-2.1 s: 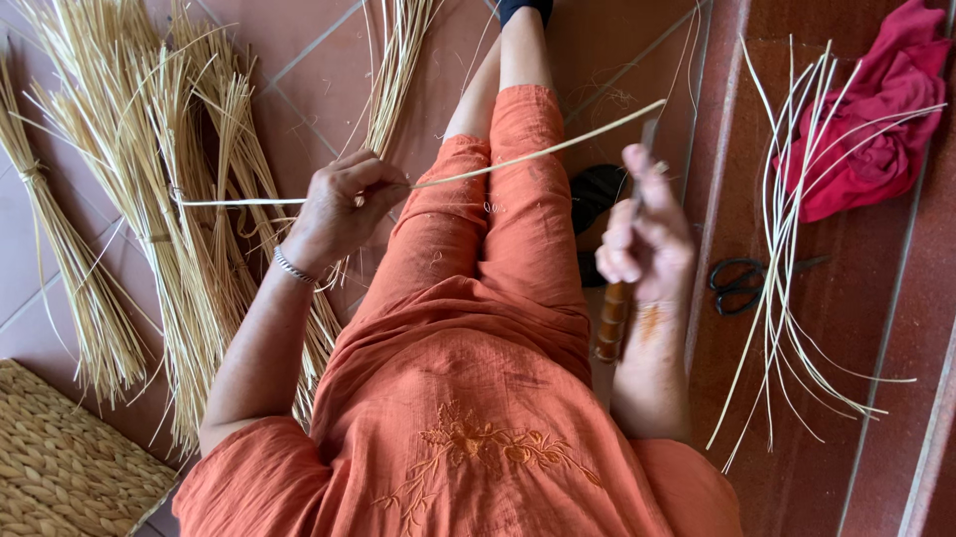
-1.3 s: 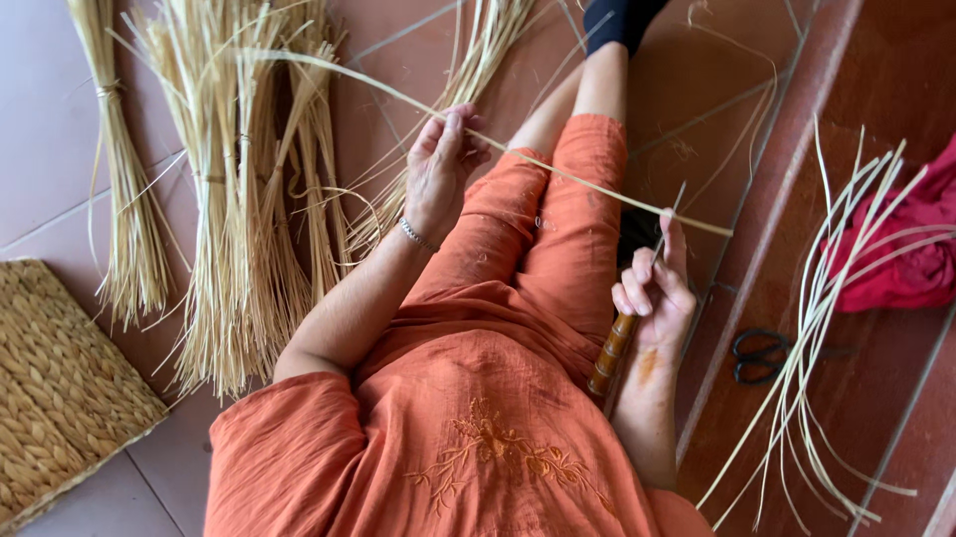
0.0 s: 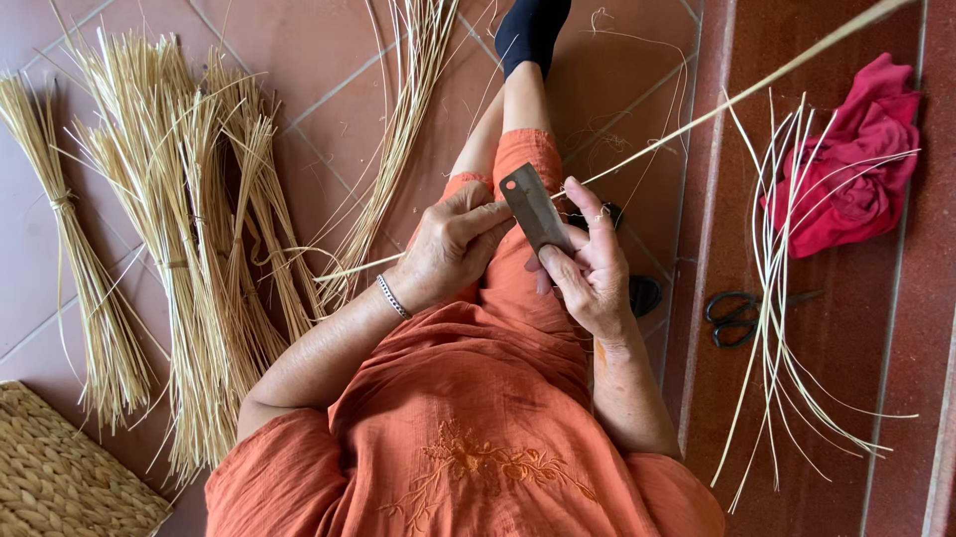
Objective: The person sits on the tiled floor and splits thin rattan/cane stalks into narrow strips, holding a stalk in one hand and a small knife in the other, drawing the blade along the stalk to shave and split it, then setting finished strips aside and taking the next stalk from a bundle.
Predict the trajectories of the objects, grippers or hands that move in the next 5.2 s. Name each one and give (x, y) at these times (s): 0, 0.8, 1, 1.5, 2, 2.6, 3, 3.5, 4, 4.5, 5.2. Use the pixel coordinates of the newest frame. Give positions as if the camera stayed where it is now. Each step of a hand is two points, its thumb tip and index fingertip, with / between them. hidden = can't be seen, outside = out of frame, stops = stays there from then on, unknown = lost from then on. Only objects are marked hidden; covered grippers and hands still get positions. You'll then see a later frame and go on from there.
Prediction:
knife with wooden handle: (553, 246) (548, 264) (550, 260) (627, 270) (576, 293) (559, 287) (556, 287) (557, 287) (605, 275) (681, 267) (534, 292)
thin rattan strip: (612, 170) (540, 205) (561, 206) (540, 202) (563, 206) (536, 215) (538, 220) (517, 221) (487, 230) (401, 237) (485, 240)
left hand: (506, 226)/(519, 201) (478, 237)/(506, 199) (472, 239)/(498, 201) (467, 227)/(484, 208) (487, 247)/(493, 222) (495, 244)/(495, 233) (494, 250)/(494, 238) (479, 241)/(483, 227) (449, 246)/(449, 239) (397, 245)/(401, 239) (444, 257)/(452, 246)
right hand: (548, 249)/(575, 182) (548, 267)/(576, 189) (550, 262)/(553, 204) (644, 245)/(671, 169) (587, 264)/(580, 196) (564, 275)/(584, 195) (558, 265)/(550, 206) (564, 261)/(553, 200) (621, 247)/(608, 192) (714, 231)/(726, 181) (532, 271)/(516, 222)

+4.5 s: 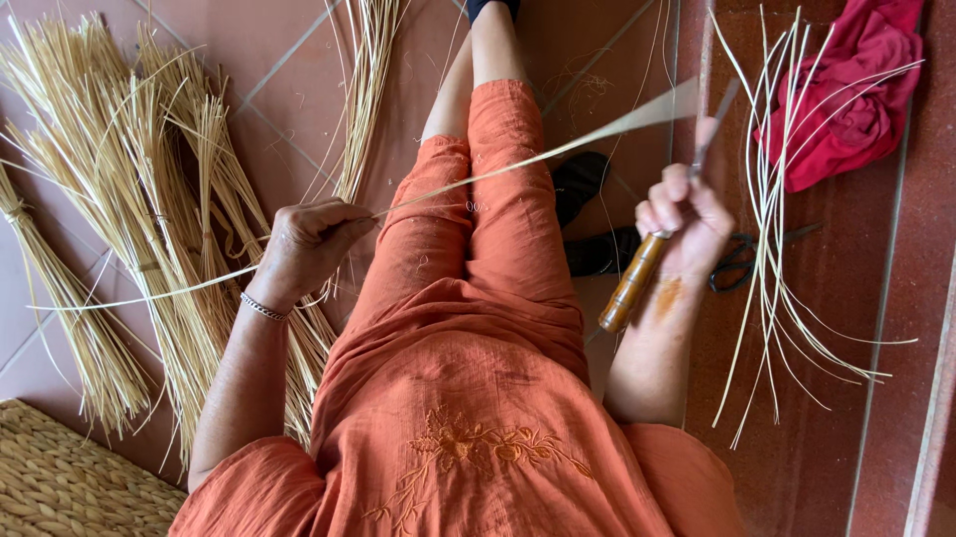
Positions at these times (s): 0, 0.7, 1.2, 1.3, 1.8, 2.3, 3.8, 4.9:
knife with wooden handle: (669, 216) (516, 260) (617, 232) (643, 223) (613, 233) (575, 224) (520, 251) (620, 261)
thin rattan strip: (373, 216) (460, 211) (433, 204) (418, 209) (429, 184) (448, 192) (442, 188) (698, 208)
left hand: (370, 225)/(373, 218) (420, 233)/(428, 220) (370, 230)/(380, 223) (367, 224)/(376, 217) (384, 215)/(390, 207) (390, 225)/(398, 222) (433, 204)/(431, 195) (451, 203)/(459, 166)
right hand: (703, 176)/(713, 118) (512, 239)/(491, 187) (636, 199)/(618, 137) (663, 190)/(653, 148) (635, 198)/(623, 137) (590, 189)/(588, 124) (515, 233)/(513, 172) (632, 232)/(631, 183)

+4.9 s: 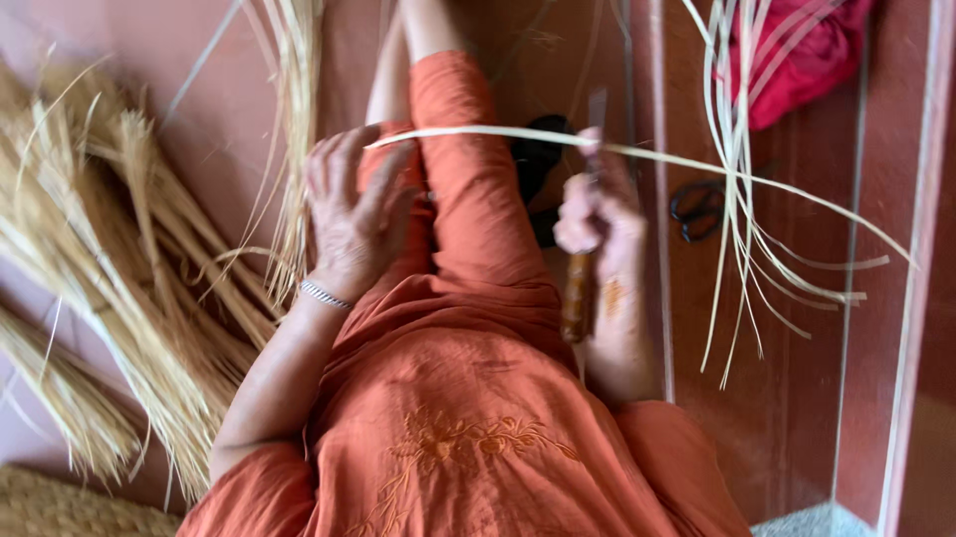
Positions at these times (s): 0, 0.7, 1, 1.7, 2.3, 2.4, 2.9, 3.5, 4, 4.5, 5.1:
knife with wooden handle: (587, 224) (755, 245) (739, 217) (585, 79) (515, 82) (513, 96) (428, 182) (514, 171) (466, 207) (482, 190) (426, 241)
thin rattan strip: hidden hidden hidden (258, 129) (218, 65) (190, 36) outside (515, 36) (458, 66) (452, 78) (453, 94)
left hand: (405, 192)/(404, 151) (362, 140)/(369, 131) (333, 121)/(331, 109) (262, 110)/(246, 93) (214, 63)/(209, 64) (192, 59)/(186, 58) (337, 149)/(342, 135) (346, 233)/(356, 225) (379, 219)/(385, 211) (364, 241)/(372, 237) (381, 249)/(383, 238)
right hand: (595, 192)/(586, 140) (815, 215)/(820, 217) (792, 166)/(793, 170) (592, 21)/outside (513, 19)/outside (508, 36)/(485, 3) (416, 165)/(388, 109) (518, 126)/(486, 57) (455, 181)/(425, 133) (469, 158)/(434, 106) (411, 233)/(399, 215)

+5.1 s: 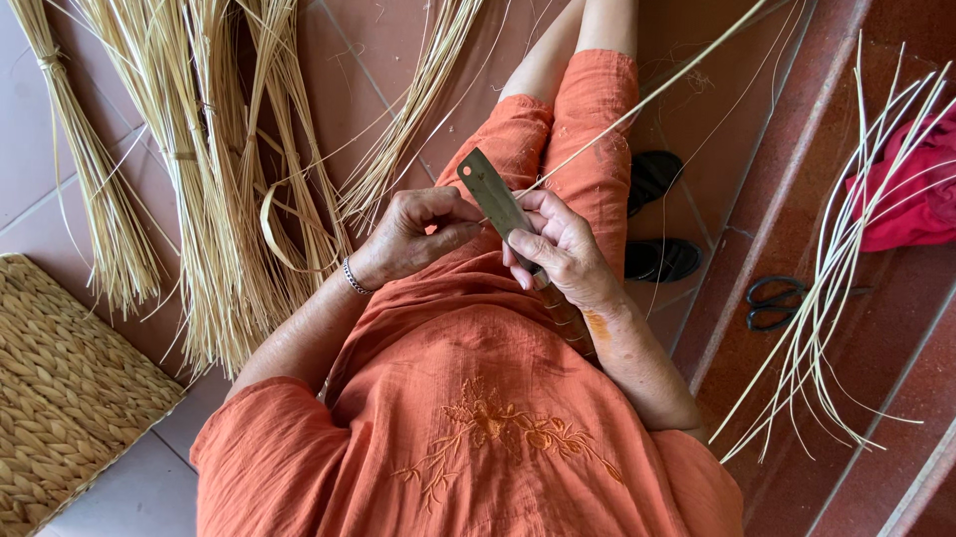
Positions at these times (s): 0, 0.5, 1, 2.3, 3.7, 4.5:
knife with wooden handle: (523, 246) (535, 226) (527, 238) (532, 230) (528, 225) (593, 213)
thin rattan strip: (620, 119) (594, 129) (611, 135) (614, 139) (608, 151) (622, 157)
left hand: (474, 232)/(480, 223) (462, 243)/(464, 235) (461, 246)/(461, 236) (465, 245)/(466, 235) (459, 228)/(459, 221) (413, 235)/(420, 221)
right hand: (514, 233)/(507, 209) (530, 212)/(527, 190) (519, 229)/(517, 207) (522, 222)/(527, 205) (520, 217)/(525, 200) (592, 188)/(604, 172)

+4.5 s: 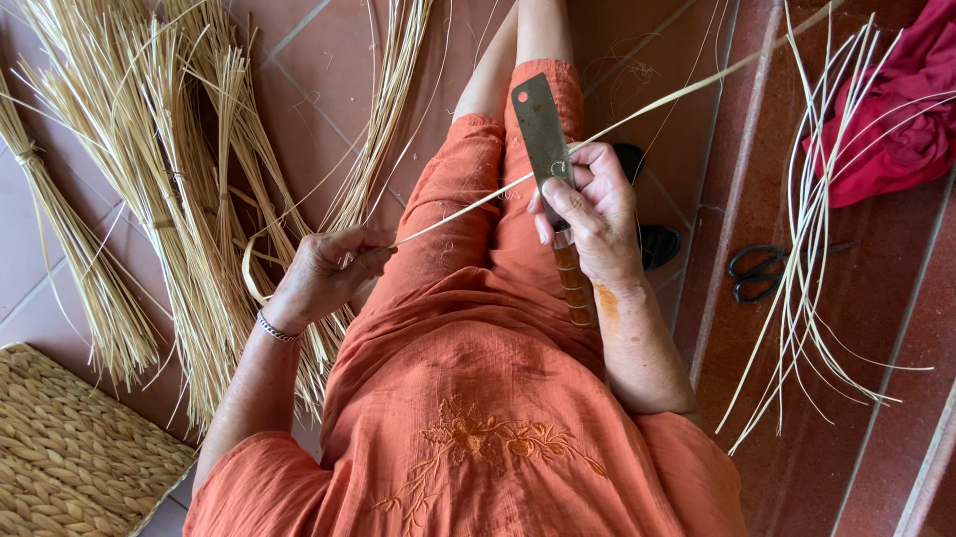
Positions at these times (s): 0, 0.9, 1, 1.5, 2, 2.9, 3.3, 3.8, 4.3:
knife with wooden handle: (557, 206) (551, 210) (555, 206) (575, 193) (516, 224) (560, 205) (632, 179) (562, 233) (550, 232)
thin rattan strip: (575, 148) (626, 133) (627, 130) (514, 199) (464, 224) (418, 248) (390, 253) (394, 193) (552, 145)
left hand: (390, 257)/(395, 242) (413, 259)/(420, 255) (408, 263)/(412, 259) (398, 252)/(412, 248) (463, 233)/(461, 229) (401, 261)/(400, 259) (365, 267)/(366, 264) (383, 189)/(386, 200) (471, 197)/(484, 184)
right hand: (551, 182)/(561, 165) (546, 187)/(556, 170) (550, 185)/(560, 167) (572, 173)/(583, 158) (509, 212)/(515, 196) (556, 185)/(565, 168) (637, 147)/(646, 131) (559, 220)/(569, 148) (552, 217)/(545, 163)

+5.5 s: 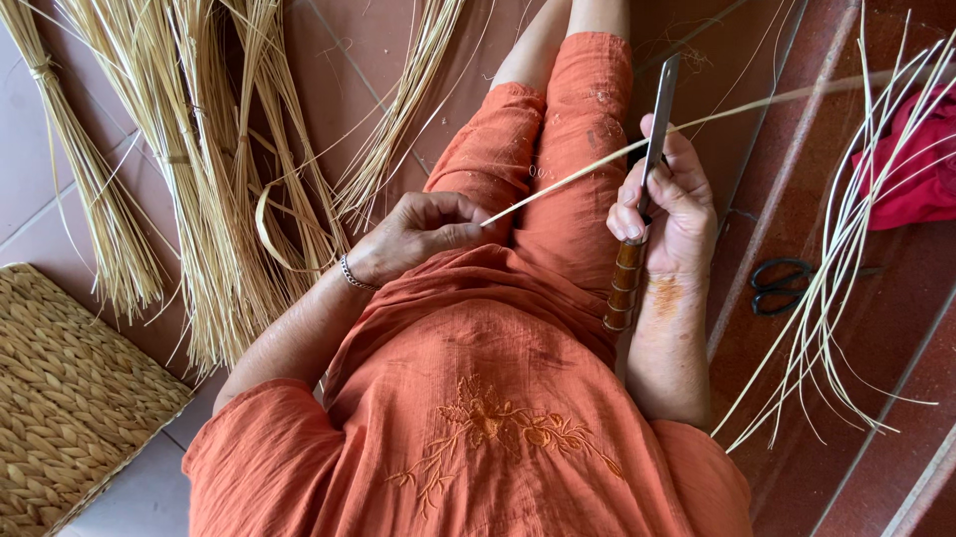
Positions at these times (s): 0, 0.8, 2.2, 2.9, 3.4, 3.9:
knife with wooden handle: (641, 206) (612, 216) (544, 239) (529, 253) (516, 259) (591, 215)
thin rattan strip: (657, 137) (654, 129) (629, 127) (577, 134) (494, 249) (562, 171)
left hand: (472, 233)/(485, 230) (452, 234)/(462, 234) (479, 233)/(482, 214) (451, 146)/(457, 156) unknown
right hand: (665, 174)/(655, 125) (617, 192)/(614, 153) (537, 219)/(538, 187) (524, 239)/(515, 212) (513, 258)/(500, 233) (594, 188)/(599, 158)

